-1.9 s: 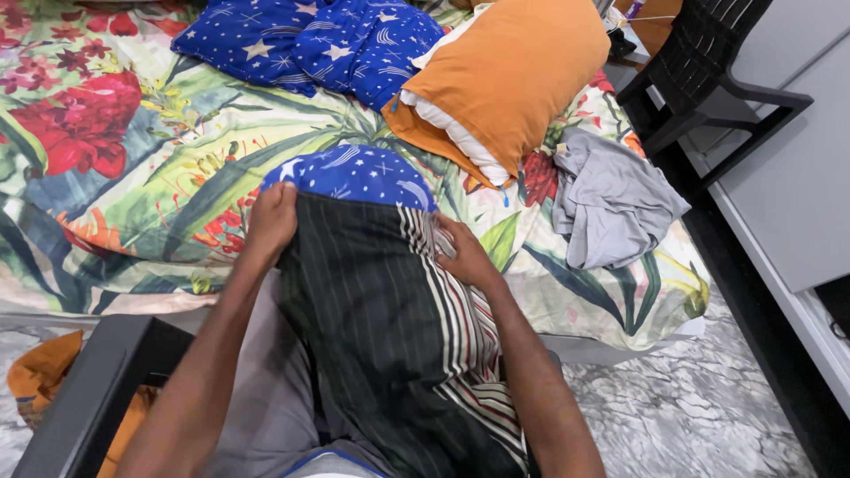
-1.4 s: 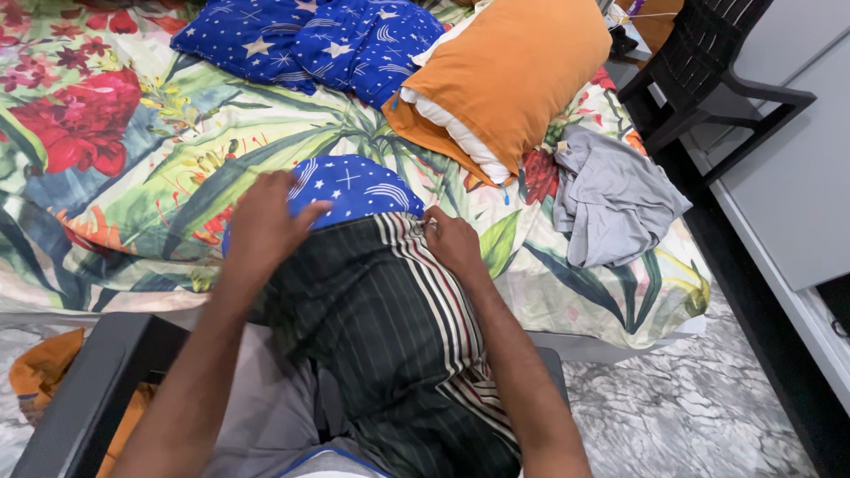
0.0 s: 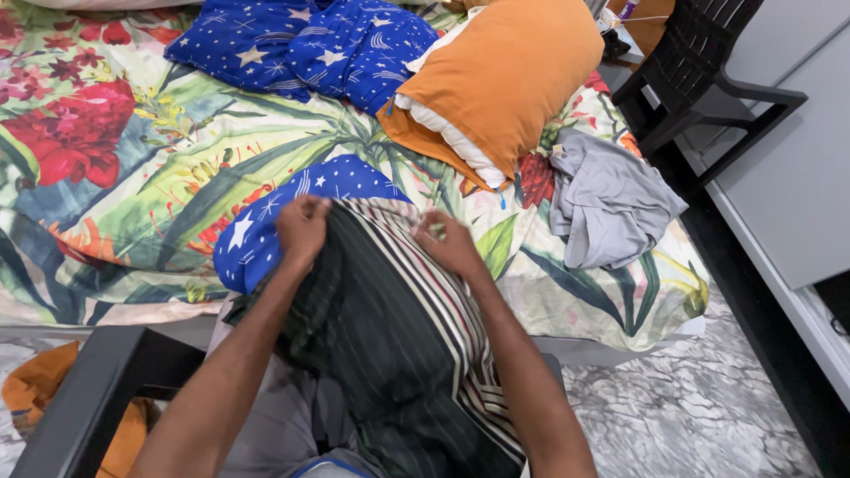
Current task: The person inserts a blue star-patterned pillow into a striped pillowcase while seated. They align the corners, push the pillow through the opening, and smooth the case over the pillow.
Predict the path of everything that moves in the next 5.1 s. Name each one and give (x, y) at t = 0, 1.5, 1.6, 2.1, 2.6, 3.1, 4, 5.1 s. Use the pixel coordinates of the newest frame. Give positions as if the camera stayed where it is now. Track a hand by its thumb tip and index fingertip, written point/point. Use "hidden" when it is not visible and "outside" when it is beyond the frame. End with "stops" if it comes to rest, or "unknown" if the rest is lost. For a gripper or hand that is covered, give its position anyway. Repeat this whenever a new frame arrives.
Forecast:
blue star-patterned pillow: (295, 197) (307, 199) (306, 197) (290, 199) (277, 197) (287, 204) (330, 212) (320, 207)
left hand: (329, 203)/(326, 205) (407, 212)/(402, 203) (410, 200)/(407, 196) (380, 193)/(369, 179) (347, 201)/(337, 200) (340, 208)/(335, 208) (356, 233)/(349, 233) (421, 226)/(414, 215)
right hand: (417, 232)/(427, 218) (412, 252)/(421, 225) (412, 246)/(425, 219) (402, 240)/(408, 217) (432, 220)/(437, 219) (418, 251)/(434, 228) (450, 265)/(444, 244) (460, 217)/(464, 220)

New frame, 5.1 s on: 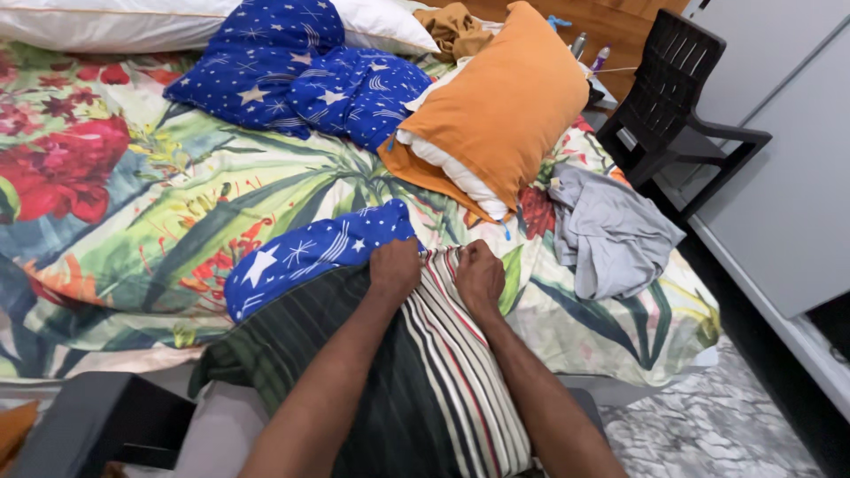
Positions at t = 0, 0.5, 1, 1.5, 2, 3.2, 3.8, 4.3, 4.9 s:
blue star-patterned pillow: (319, 247) (290, 276) (329, 241) (323, 258) (338, 240) (321, 250) (322, 246) (312, 246) (306, 251)
dark green and white striped pillowcase: (398, 372) (388, 375) (379, 354) (392, 364) (393, 385) (396, 385) (396, 388) (401, 381) (392, 376)
left hand: (422, 261)/(414, 251) (375, 271)/(350, 255) (276, 307)/(267, 313) (297, 339)/(276, 329) (276, 276)/(263, 271) (363, 298)/(359, 266) (386, 285)/(375, 271) (396, 243)/(388, 237) (400, 234)/(392, 226)
right hand: (462, 248)/(466, 252) (431, 277)/(449, 249) (417, 294)/(422, 266) (424, 297)/(429, 270) (427, 294)/(430, 263) (438, 277)/(439, 269) (442, 270)/(446, 258) (441, 289)/(449, 268) (442, 277)/(437, 292)

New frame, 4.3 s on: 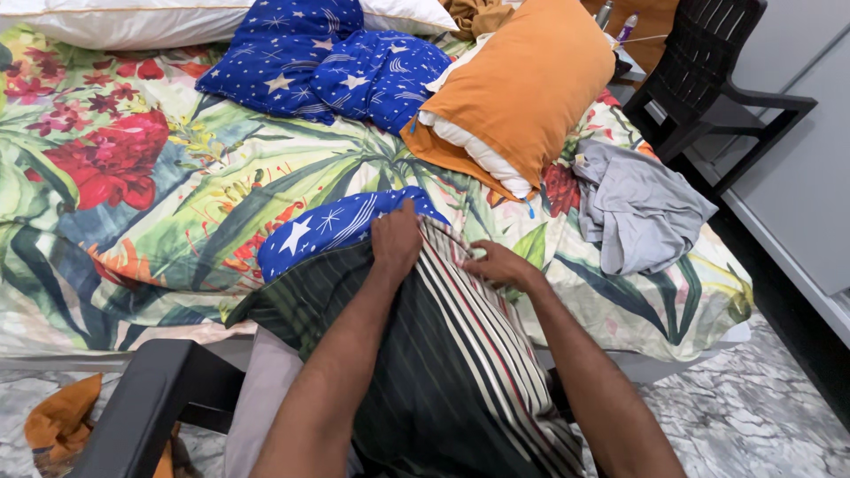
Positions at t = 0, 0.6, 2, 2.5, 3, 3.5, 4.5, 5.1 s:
blue star-patterned pillow: (339, 223) (334, 227) (333, 224) (347, 226) (338, 210) (349, 172) (383, 210) (423, 189)
dark green and white striped pillowcase: (425, 352) (417, 347) (421, 348) (427, 355) (417, 345) (404, 346) (388, 336) (395, 318)
left hand: (420, 219)/(412, 214) (424, 210)/(416, 202) (399, 237)/(392, 220) (440, 280)/(408, 266) (447, 226)/(387, 225) (385, 214)/(363, 205) (318, 243)/(274, 234) (309, 182)/(305, 188)
right hand: (464, 265)/(472, 244) (465, 253)/(460, 268) (473, 255)/(474, 257) (458, 291)/(464, 284) (430, 281)/(435, 255) (444, 252)/(434, 242) (454, 270)/(457, 254) (471, 210)/(476, 205)

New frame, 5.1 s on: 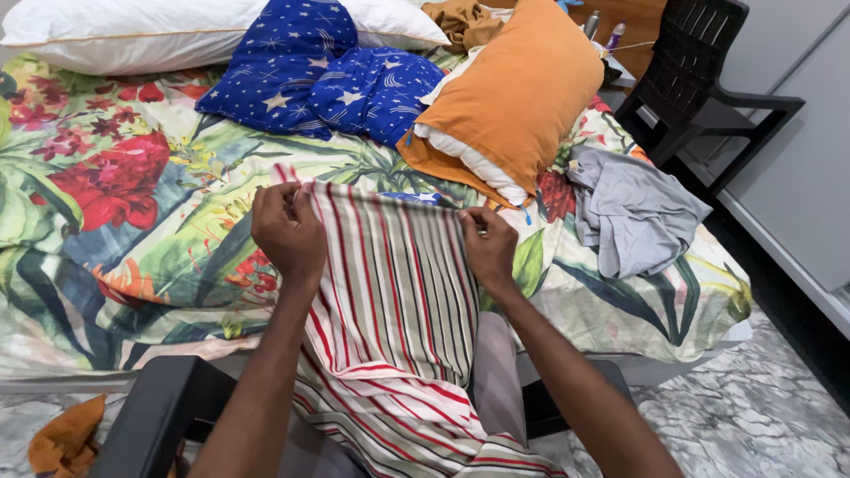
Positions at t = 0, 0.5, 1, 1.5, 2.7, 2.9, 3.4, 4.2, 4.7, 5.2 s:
blue star-patterned pillow: (414, 199) (371, 206) (379, 204) (388, 202) (383, 209) (390, 211) (379, 219) (382, 208) (379, 206) (386, 213)
dark green and white striped pillowcase: (392, 325) (384, 336) (390, 304) (380, 325) (421, 338) (421, 333) (427, 337) stops
left hand: (305, 196)/(300, 202) (330, 253)/(299, 251) (298, 205)/(290, 205) (358, 243)/(323, 227) (300, 257)/(318, 246) (268, 239)/(269, 229) (383, 286)/(341, 251) (330, 238)/(318, 241) (340, 234)/(329, 233) (326, 234)/(321, 248)
right hand: (462, 218)/(468, 213) (465, 275)/(455, 262) (466, 207)/(474, 209) (444, 246)/(445, 268) (398, 255)/(391, 235) (467, 247)/(465, 223) (468, 263)/(469, 233) (484, 224)/(491, 220) (490, 217)/(480, 224) (469, 230)/(462, 238)

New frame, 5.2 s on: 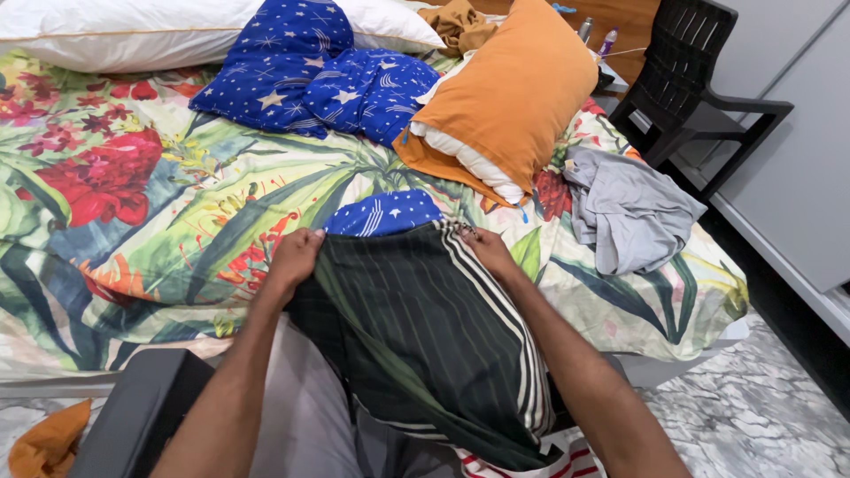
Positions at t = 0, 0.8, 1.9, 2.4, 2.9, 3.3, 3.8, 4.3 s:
blue star-patterned pillow: (382, 215) (330, 255) (286, 275) (292, 280) (282, 296) (280, 299) (277, 300) (273, 304)
dark green and white striped pillowcase: (422, 339) (400, 365) (378, 364) (381, 369) stops
left hand: (322, 236)/(317, 249) (285, 277)/(253, 282) (352, 242)/(350, 237) (381, 267)/(364, 262) (368, 261)/(362, 260) (356, 253)/(351, 258) (359, 258)/(353, 257) (354, 252)/(348, 262)
right hand: (465, 233)/(458, 240) (432, 262)/(431, 244) (386, 244)/(384, 242) (387, 255)/(395, 243) (391, 252)/(402, 265) (385, 257)/(397, 249) (384, 253)/(402, 276) (389, 254)/(396, 258)

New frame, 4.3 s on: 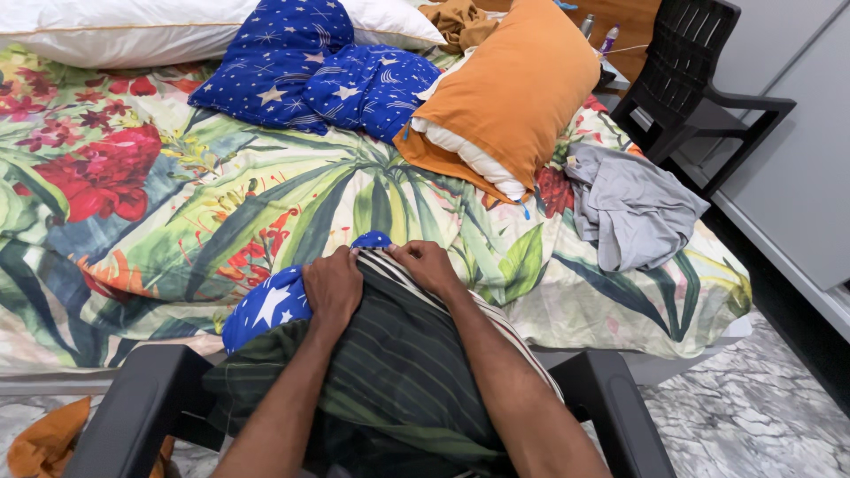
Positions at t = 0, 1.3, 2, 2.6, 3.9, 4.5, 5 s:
blue star-patterned pillow: (275, 303) (335, 222) (400, 302) (396, 303) (380, 330) (417, 299) (374, 327)
dark green and white striped pillowcase: (385, 369) (433, 175) (376, 198) (382, 196) (364, 215) (365, 198) (364, 207)
left hand: (356, 250)/(350, 260) (273, 66)/(291, 77) (351, 255)/(352, 257) (332, 281)/(323, 270) (333, 303)/(329, 296) (373, 296)/(361, 290) (439, 267)/(430, 258)
right hand: (391, 252)/(397, 256) (414, 237)/(413, 185) (471, 256)/(456, 232) (507, 234)/(500, 222) (441, 338)/(439, 270) (490, 233)/(493, 232) (456, 290)/(468, 231)

